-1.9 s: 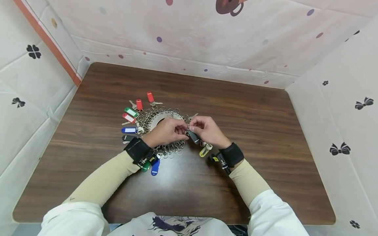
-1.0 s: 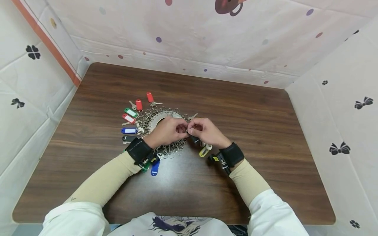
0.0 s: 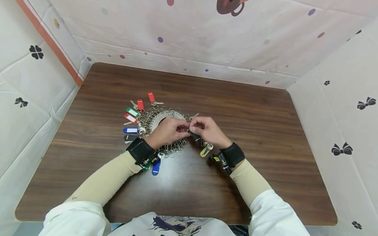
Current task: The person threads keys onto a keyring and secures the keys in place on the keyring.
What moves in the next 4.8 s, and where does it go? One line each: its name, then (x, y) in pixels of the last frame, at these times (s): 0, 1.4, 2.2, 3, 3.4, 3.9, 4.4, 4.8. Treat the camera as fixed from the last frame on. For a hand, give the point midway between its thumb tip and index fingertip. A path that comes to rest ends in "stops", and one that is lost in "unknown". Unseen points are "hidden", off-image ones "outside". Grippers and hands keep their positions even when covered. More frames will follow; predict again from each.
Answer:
key with black tag: (196, 136) (195, 135) (195, 135) (195, 136) (195, 136) (200, 131) (204, 126) (201, 130)
left hand: (191, 133) (191, 134) (191, 133) (191, 131) (189, 130) (188, 128) (186, 137) (187, 142)
right hand: (190, 130) (191, 129) (191, 130) (191, 129) (190, 129) (193, 130) (203, 127) (210, 123)

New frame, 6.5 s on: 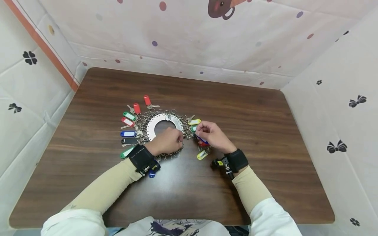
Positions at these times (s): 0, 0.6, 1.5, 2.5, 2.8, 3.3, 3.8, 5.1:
key with blue tag: (203, 139) (201, 141) (189, 146) (188, 144) stops
left hand: (181, 146) (179, 145) (182, 137) (181, 137) (180, 136) (182, 137) (182, 135) (181, 139)
right hand: (197, 134) (196, 136) (185, 140) (183, 138) (183, 138) (184, 138) stops

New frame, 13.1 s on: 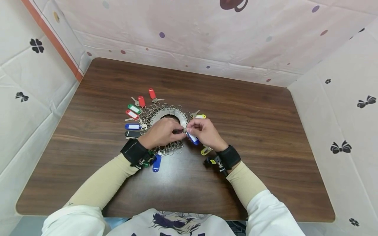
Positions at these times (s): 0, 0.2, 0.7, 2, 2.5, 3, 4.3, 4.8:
key with blue tag: (193, 138) (193, 138) (193, 138) (194, 138) (197, 139) (201, 138) (199, 139) hidden
key with red tag: hidden hidden hidden hidden hidden hidden (207, 130) (196, 144)
left hand: (183, 136) (186, 135) (185, 135) (186, 134) (187, 134) (180, 147) (184, 133) (184, 135)
right hand: (187, 131) (188, 130) (188, 130) (188, 131) (190, 132) (196, 132) (211, 132) (193, 136)

